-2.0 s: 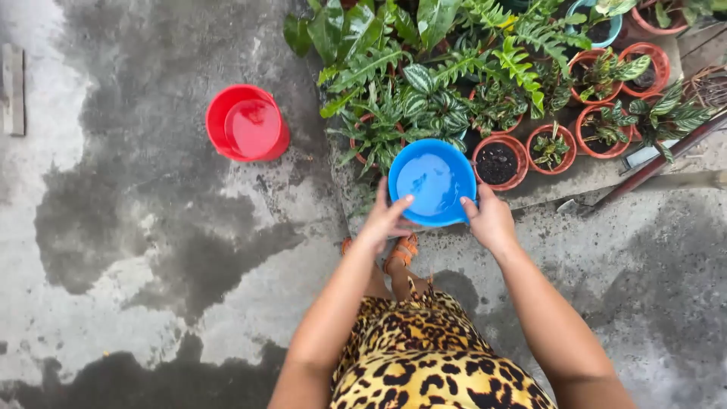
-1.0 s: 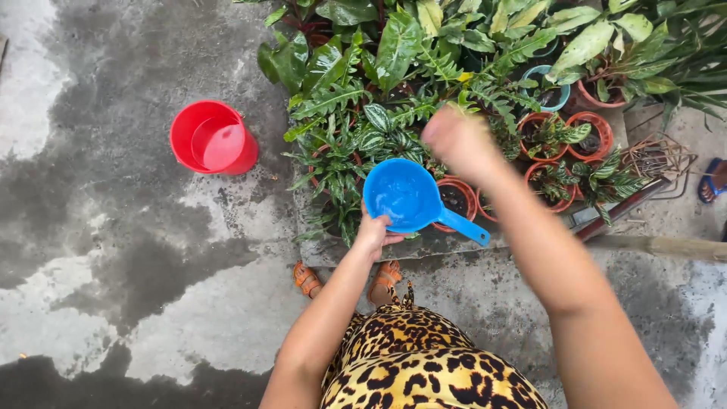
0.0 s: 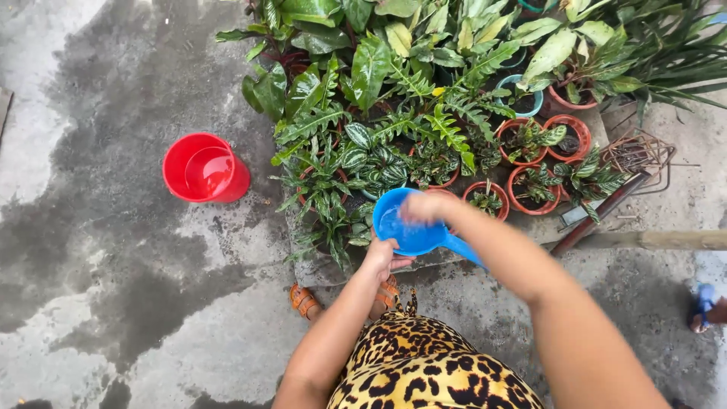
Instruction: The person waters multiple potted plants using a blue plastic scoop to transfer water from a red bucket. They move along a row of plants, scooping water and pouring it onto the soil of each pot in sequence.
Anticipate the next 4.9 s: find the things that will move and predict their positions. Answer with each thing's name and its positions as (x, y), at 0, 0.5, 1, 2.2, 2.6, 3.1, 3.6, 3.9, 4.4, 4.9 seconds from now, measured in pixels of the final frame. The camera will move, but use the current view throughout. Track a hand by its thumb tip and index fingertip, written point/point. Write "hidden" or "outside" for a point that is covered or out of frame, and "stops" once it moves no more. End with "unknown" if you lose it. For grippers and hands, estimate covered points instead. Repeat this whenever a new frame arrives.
blue plastic water scoop: (411, 223) (418, 230) (414, 227) (421, 244) (424, 246) (411, 265) (420, 246) (433, 253) (429, 269) (433, 301)
left hand: (397, 246)/(377, 227) (403, 255)/(380, 229) (401, 250)/(380, 232) (406, 266)/(386, 243) (407, 269)/(386, 243) (395, 286)/(374, 263) (403, 269)/(383, 247) (416, 275)/(396, 248) (410, 286)/(391, 258) (412, 314)/(402, 287)
right hand: (405, 213)/(407, 223) (402, 227)/(404, 227) (454, 91)/(443, 94) (438, 178)/(435, 175) (411, 251)/(413, 246) (402, 211)/(400, 206) (463, 192)/(460, 173) (422, 264)/(420, 252) (472, 224)/(469, 218) (457, 269)/(458, 261)

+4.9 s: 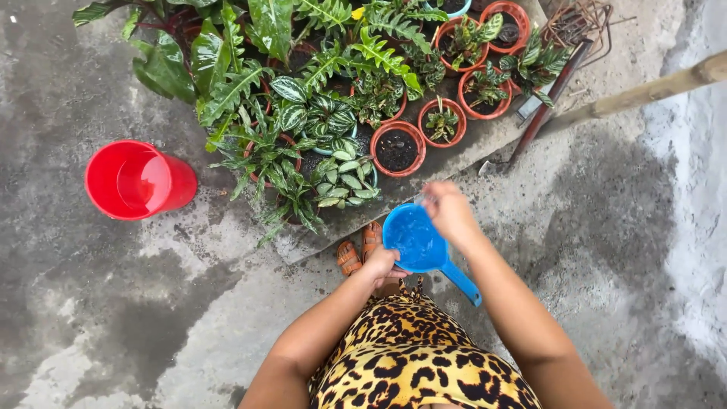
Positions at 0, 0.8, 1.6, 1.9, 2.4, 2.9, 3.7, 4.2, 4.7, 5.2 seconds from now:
blue plastic water scoop: (416, 239) (393, 247) (436, 202) (478, 184) (526, 164) (533, 150) (559, 98) (579, 60) (586, 69) (594, 54)
left hand: (399, 257)/(383, 235) (376, 266)/(354, 240) (416, 221)/(393, 193) (464, 204)/(436, 179) (515, 183)/(484, 161) (519, 166)/(491, 145) (546, 116)/(515, 98) (574, 81)/(534, 73) (579, 89)/(541, 80) (588, 77)/(549, 66)
right hand: (427, 202)/(426, 194) (385, 215)/(383, 210) (496, 141)/(495, 135) (474, 189)/(466, 192) (520, 160)/(515, 161) (630, 78)/(631, 72) (551, 102)/(540, 100) outside (608, 15)/(603, 13) (590, 56)/(581, 62)

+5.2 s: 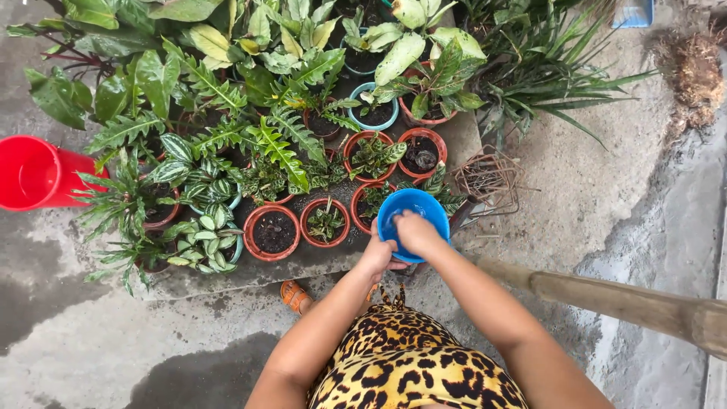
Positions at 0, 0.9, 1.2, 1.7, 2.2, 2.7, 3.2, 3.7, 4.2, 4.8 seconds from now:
blue plastic water scoop: (413, 225) (392, 246) (381, 254) (365, 270) (359, 270) (352, 267) (344, 266) (344, 269) (347, 285) (427, 350)
left hand: (394, 246)/(375, 218) (372, 268)/(356, 241) (360, 274)/(346, 247) (342, 287)/(331, 255) (334, 287)/(326, 251) (327, 282)/(319, 249) (321, 282)/(311, 251) (319, 286)/(310, 250) (320, 300)/(312, 260) (406, 362)/(403, 318)
right hand: (402, 227)/(398, 228) (392, 235)/(387, 237) (393, 170)/(389, 152) (371, 225)/(367, 224) (353, 283)/(350, 276) (354, 197)/(356, 188) (318, 208)/(315, 190) (342, 284)/(343, 283) (336, 263)/(334, 264) (443, 374)/(447, 359)

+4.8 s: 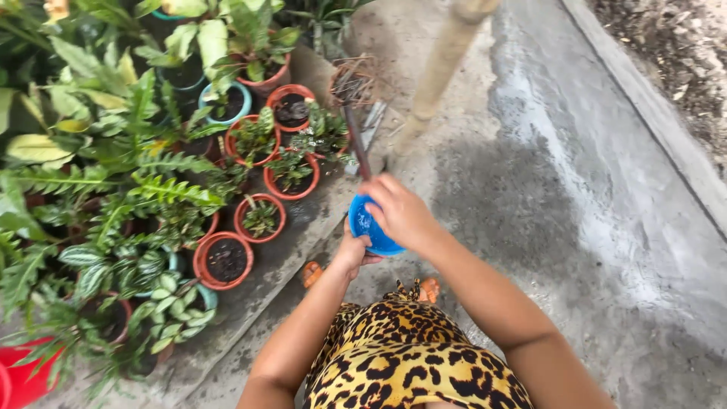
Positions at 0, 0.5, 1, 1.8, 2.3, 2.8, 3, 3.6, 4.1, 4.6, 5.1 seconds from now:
blue plastic water scoop: (381, 223) (528, 217) (556, 162) (556, 37) outside outside outside outside outside outside outside
left hand: (369, 243)/(347, 217) (506, 238)/(491, 219) (536, 177)/(523, 168) (539, 58)/(523, 60) (557, 9)/(552, 22) outside outside outside outside outside outside
right hand: (368, 205)/(360, 191) (558, 235)/(552, 226) (575, 164)/(571, 156) (592, 41)/(597, 58) outside/(577, 4) outside outside outside outside outside outside

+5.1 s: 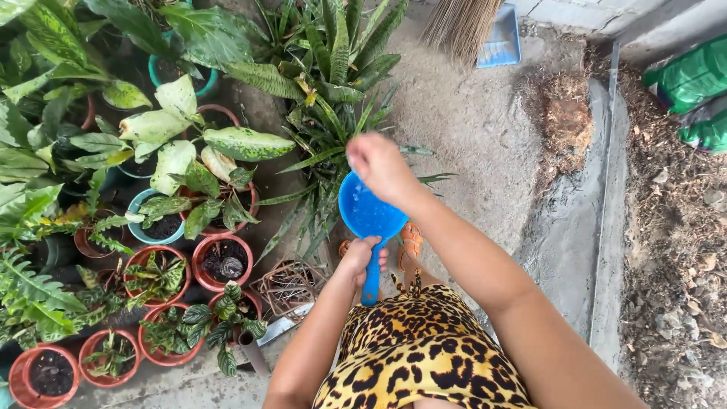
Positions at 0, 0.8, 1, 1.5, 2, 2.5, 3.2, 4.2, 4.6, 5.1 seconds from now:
blue plastic water scoop: (374, 206) (366, 201) (374, 195) (372, 199) (363, 209) (348, 211) (336, 209) (359, 207) (387, 216) (390, 221)
left hand: (382, 237)/(384, 245) (374, 234)/(376, 240) (381, 234)/(384, 242) (380, 236)/(381, 243) (375, 239)/(376, 246) (364, 246)/(369, 252) (354, 244)/(357, 245) (372, 245)/(372, 250) (387, 254)/(387, 261) (390, 252)/(390, 259)
right hand: (352, 159)/(350, 154) (344, 133)/(334, 125) (361, 209)/(362, 214) (357, 113)/(346, 100) (332, 188)/(333, 192) (347, 226)/(348, 226) (328, 226)/(333, 220) (344, 189)/(340, 189) (374, 213)/(372, 214) (385, 127)/(382, 117)

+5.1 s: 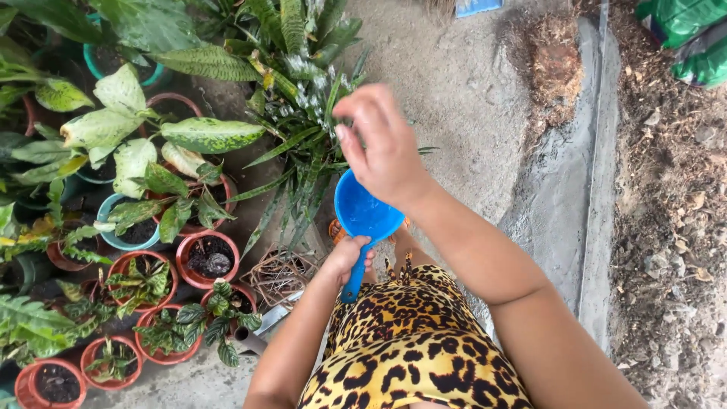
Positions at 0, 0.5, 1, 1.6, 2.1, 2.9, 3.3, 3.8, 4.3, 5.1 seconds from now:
blue plastic water scoop: (370, 206) (367, 206) (392, 210) (412, 218) (390, 241) (344, 249) (311, 258) (289, 248) (261, 214) (252, 193)
left hand: (373, 238)/(373, 245) (368, 239)/(369, 241) (390, 248)/(393, 253) (422, 254)/(423, 255) (410, 267)/(417, 269) (373, 272)/(379, 274) (336, 280)/(342, 281) (316, 274)/(322, 278) (291, 238)/(298, 240) (283, 217)/(290, 217)
right hand: (340, 122)/(334, 111) (349, 181)/(341, 172) (388, 225)/(384, 220) (414, 241)/(403, 234) (348, 252)/(334, 249) (324, 282)/(323, 280) (264, 288)/(250, 288) (303, 259)/(303, 255) (240, 237)/(227, 234) (256, 209)/(241, 203)

